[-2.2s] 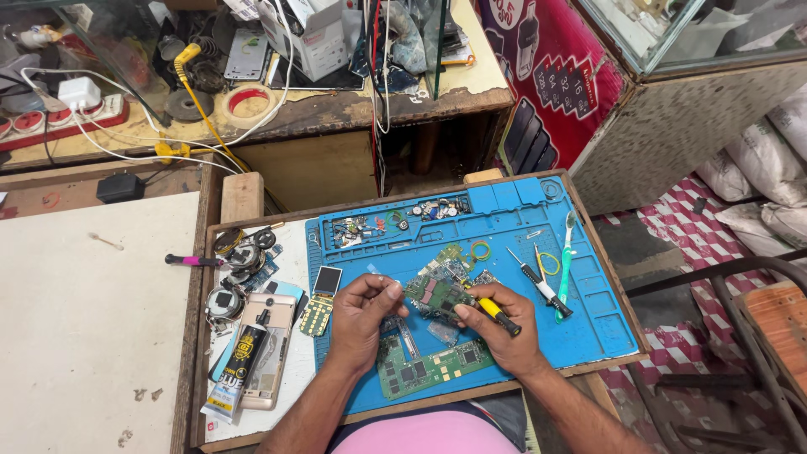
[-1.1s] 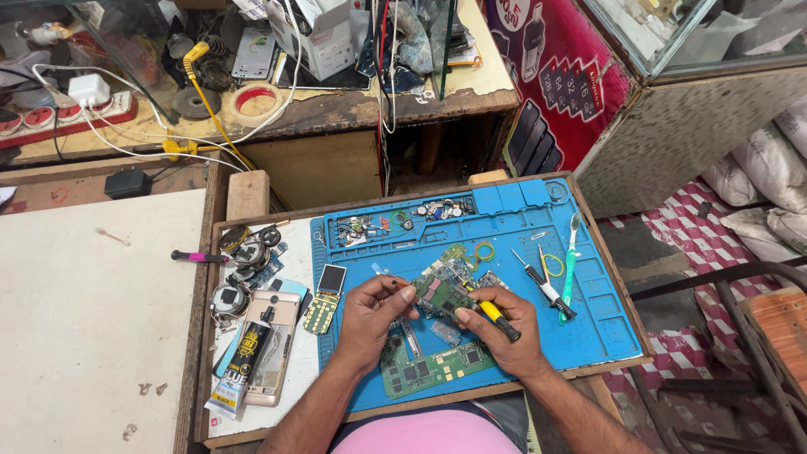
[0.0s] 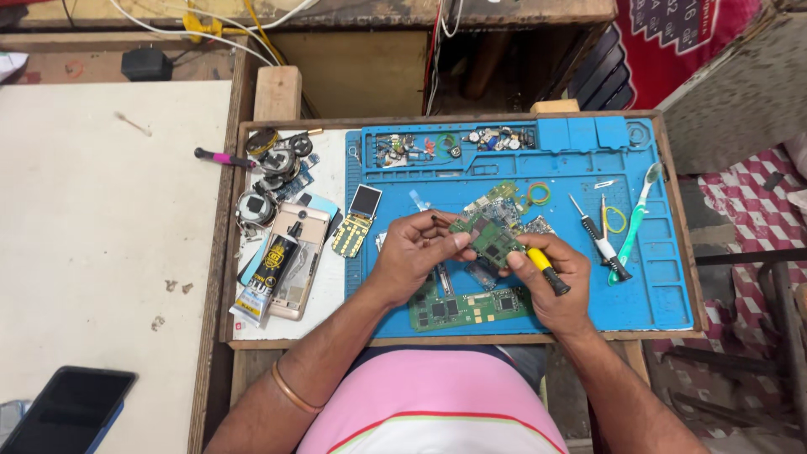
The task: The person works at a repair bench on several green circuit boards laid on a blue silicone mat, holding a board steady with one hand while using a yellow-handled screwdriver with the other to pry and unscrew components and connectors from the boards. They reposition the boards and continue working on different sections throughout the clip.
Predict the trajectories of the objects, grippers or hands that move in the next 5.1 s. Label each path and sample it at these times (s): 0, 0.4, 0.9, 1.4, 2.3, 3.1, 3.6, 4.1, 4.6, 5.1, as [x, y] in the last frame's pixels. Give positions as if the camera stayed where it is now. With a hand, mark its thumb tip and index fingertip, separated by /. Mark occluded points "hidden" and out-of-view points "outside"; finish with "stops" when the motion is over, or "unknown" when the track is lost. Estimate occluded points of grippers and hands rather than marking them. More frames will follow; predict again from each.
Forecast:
small green circuit board: [487, 238] [476, 224] [476, 227] [460, 223] [454, 225] [459, 227] [469, 237] [459, 223] [459, 224] [464, 232]
yellow-handled screwdriver: [538, 260] [533, 286] [519, 277] [511, 283] [510, 278] [529, 273] [549, 268] [553, 269] [536, 270] [539, 272]
left hand: [460, 237]/[467, 226] [449, 223]/[446, 224] [453, 229]/[442, 232] [438, 224]/[429, 230] [449, 241]/[446, 204] [458, 247]/[448, 212] [464, 258]/[464, 228] [456, 242]/[447, 206] [457, 247]/[447, 209] [461, 253]/[457, 219]
right hand: [515, 256]/[515, 238] [522, 283]/[519, 255] [503, 273]/[505, 251] [495, 283]/[494, 262] [496, 277]/[497, 259] [516, 267]/[515, 249] [538, 264]/[536, 246] [540, 262]/[537, 252] [522, 268]/[522, 250] [525, 261]/[519, 251]

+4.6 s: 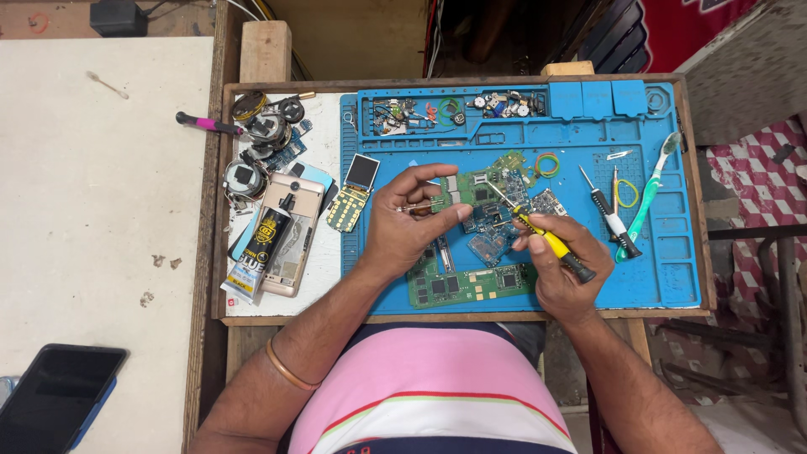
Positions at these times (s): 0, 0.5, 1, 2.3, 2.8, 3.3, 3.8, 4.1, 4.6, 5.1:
small green circuit board: [468, 190] [474, 198] [467, 194] [468, 205] [461, 195] [459, 194] [451, 182] stops
yellow-handled screwdriver: [550, 240] [553, 242] [551, 241] [534, 254] [523, 263] [517, 262] [529, 256] [528, 260] [542, 258] [542, 252]
left hand: [465, 214]/[455, 173] [470, 221]/[466, 184] [462, 216]/[454, 177] [468, 227]/[460, 189] [459, 219]/[447, 181] [459, 222]/[441, 183] [449, 207]/[429, 174] [452, 211]/[432, 176] stops
right hand: [535, 238]/[536, 219] [539, 230]/[532, 220] [536, 236]/[537, 218] [516, 246]/[521, 230] [506, 252]/[507, 238] [498, 252]/[504, 241] [513, 247]/[514, 234] [512, 250]/[514, 237] [526, 246]/[526, 233] [524, 244]/[523, 231]

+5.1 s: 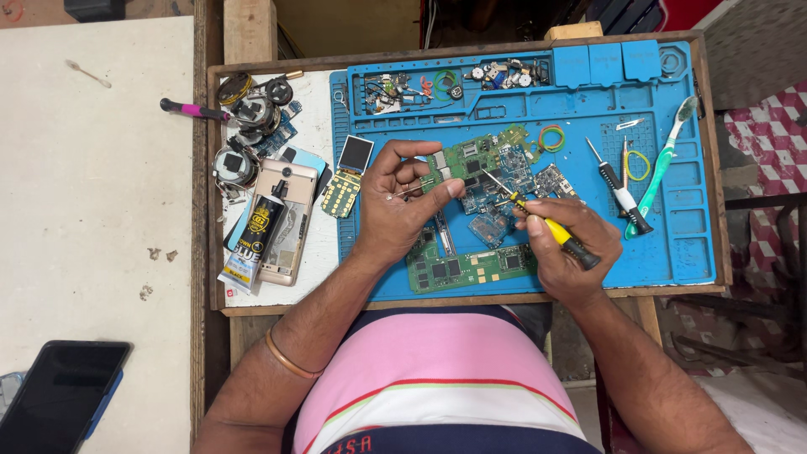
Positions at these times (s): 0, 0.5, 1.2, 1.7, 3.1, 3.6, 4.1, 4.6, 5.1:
small green circuit board: [458, 161] [458, 165] [467, 174] [466, 177] [459, 177] [451, 170] [451, 176] [457, 186] [460, 191]
yellow-handled screwdriver: [551, 227] [545, 232] [552, 234] [560, 227] [560, 222] [546, 236] [549, 228] [547, 230] [535, 239]
left hand: [454, 187]/[437, 150] [455, 191]/[439, 153] [462, 198]/[450, 162] [458, 198]/[452, 156] [452, 195]/[441, 158] [442, 186]/[436, 149] [447, 197]/[434, 158] [460, 212]/[439, 179] [465, 219]/[443, 183]
right hand: [532, 219]/[531, 206] [526, 223]/[527, 210] [536, 224]/[533, 212] [544, 216]/[539, 207] [544, 212]/[540, 202] [523, 223]/[531, 209] [526, 219]/[534, 200] [524, 221]/[528, 207] [513, 224]/[519, 213]

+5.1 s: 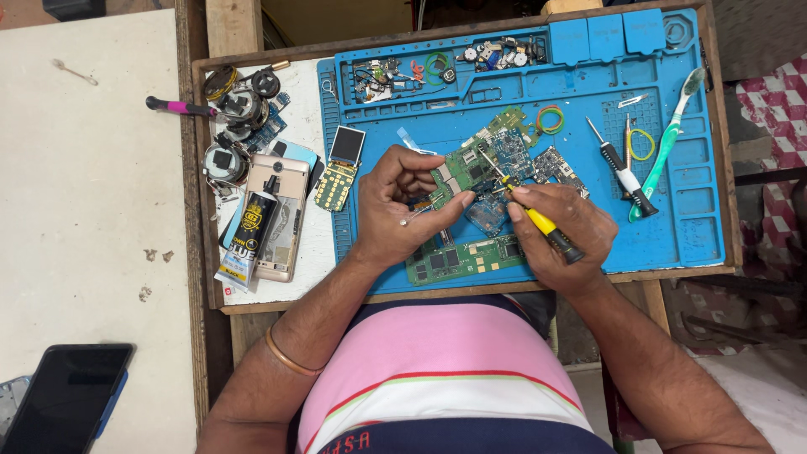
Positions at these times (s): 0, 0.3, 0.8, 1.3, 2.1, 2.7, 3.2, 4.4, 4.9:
yellow-handled screwdriver: [537, 219] [539, 222] [543, 226] [536, 229] [542, 230] [555, 221] [562, 221] [551, 223] [554, 223]
left hand: [465, 202]/[440, 166] [463, 200]/[439, 164] [462, 199]/[440, 165] [458, 196]/[434, 162] [452, 189]/[432, 152] [450, 186]/[437, 143] [446, 183]/[434, 133] [454, 189]/[441, 144] [452, 189]/[443, 144]
right hand: [515, 204]/[521, 193] [516, 207]/[520, 197] [520, 209]/[526, 199] [511, 211]/[518, 200] [516, 211]/[526, 201] [533, 210]/[537, 194] [538, 209]/[541, 193] [526, 214]/[530, 200] [532, 211]/[535, 198]

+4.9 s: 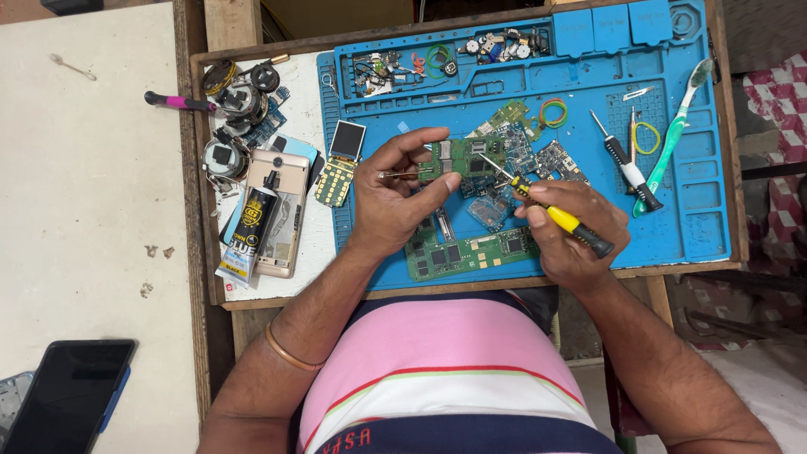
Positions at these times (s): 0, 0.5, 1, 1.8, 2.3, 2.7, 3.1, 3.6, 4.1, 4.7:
small green circuit board: [460, 158] [464, 160] [462, 162] [463, 165] [466, 167] [469, 169] [469, 162] [484, 172] [489, 181] [479, 168]
yellow-handled screwdriver: [557, 217] [557, 217] [561, 218] [558, 215] [562, 213] [550, 220] [549, 220] [575, 177] [549, 188] [547, 173]
left hand: [454, 183]/[444, 137] [453, 185]/[448, 142] [449, 182]/[445, 139] [451, 183]/[449, 141] [454, 185]/[452, 142] [462, 191]/[457, 146] [458, 186]/[448, 144] [470, 195]/[471, 149] [475, 204]/[477, 160] [464, 188]/[462, 144]
right hand: [534, 205]/[537, 191] [534, 205]/[537, 190] [539, 204]/[539, 192] [534, 203]/[535, 192] [537, 201]/[539, 187] [525, 206]/[529, 194] [527, 210]/[527, 203] [550, 177]/[553, 155] [521, 189]/[517, 172] [503, 195]/[521, 144]

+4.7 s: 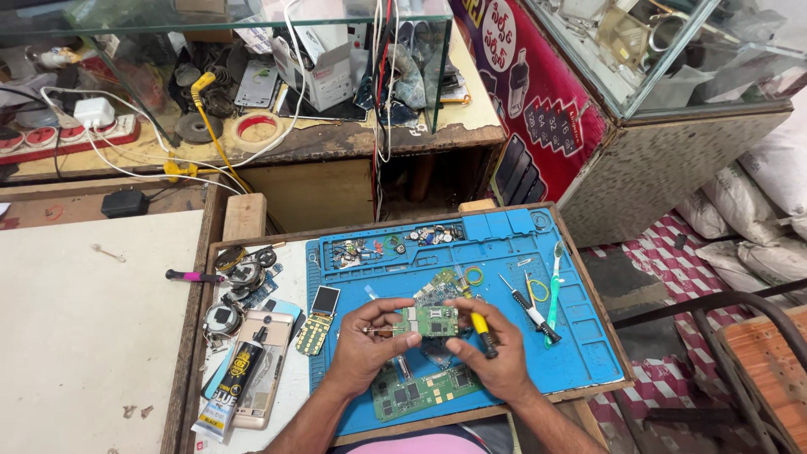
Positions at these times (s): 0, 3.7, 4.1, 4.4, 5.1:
small green circuit board: [427, 322] [443, 324] [449, 313] [441, 321] [438, 326]
left hand: [417, 339]/[413, 304] outside/[197, 439] [416, 334]/[397, 296] [413, 338]/[396, 297] [401, 321]/[403, 311]

